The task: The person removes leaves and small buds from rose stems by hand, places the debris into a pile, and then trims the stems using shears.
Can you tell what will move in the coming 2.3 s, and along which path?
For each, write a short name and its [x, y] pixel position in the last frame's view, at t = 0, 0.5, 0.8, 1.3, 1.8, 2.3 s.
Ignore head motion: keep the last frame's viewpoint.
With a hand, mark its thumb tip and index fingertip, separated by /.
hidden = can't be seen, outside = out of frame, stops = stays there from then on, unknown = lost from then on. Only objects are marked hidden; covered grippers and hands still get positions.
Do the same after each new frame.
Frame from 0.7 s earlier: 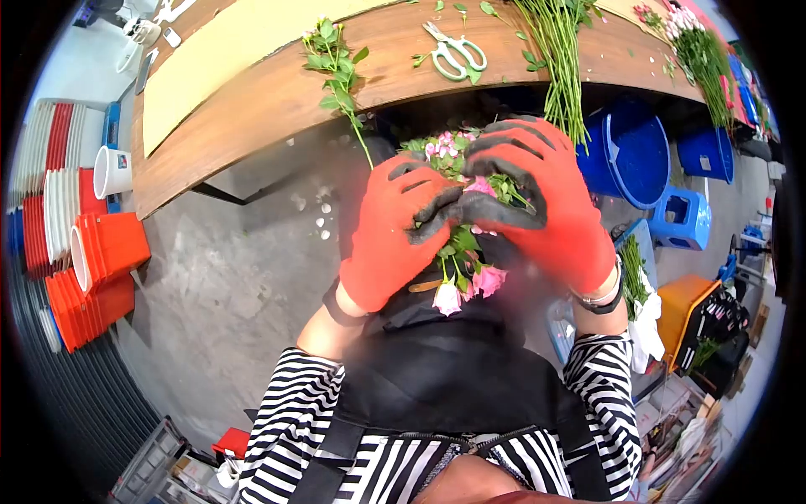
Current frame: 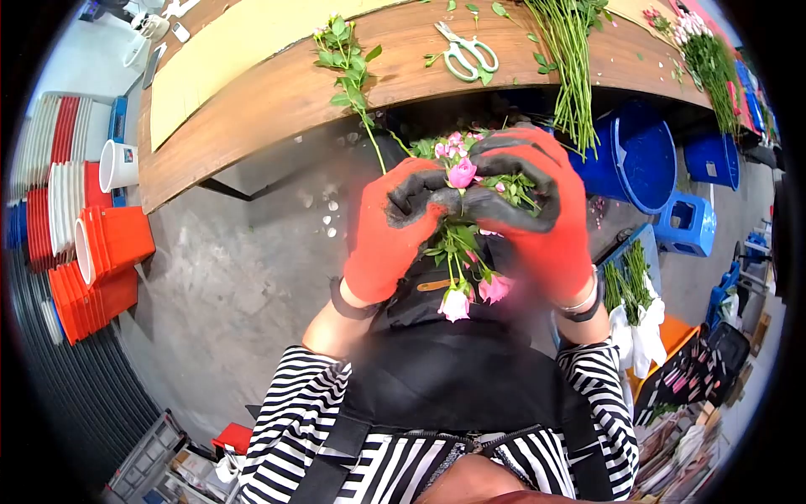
pink spray rose stem: [461, 242] [422, 211] [438, 188] [457, 203] stops
left hand: [443, 204]/[447, 179] [410, 155]/[430, 154] [426, 168]/[442, 153] [452, 197]/[449, 163] [456, 197]/[449, 171] [458, 191]/[460, 164]
right hand: [479, 204]/[489, 167] [495, 231]/[498, 162] [468, 244]/[467, 194] [474, 212]/[495, 141] [496, 190]/[500, 154] [480, 200]/[475, 152]

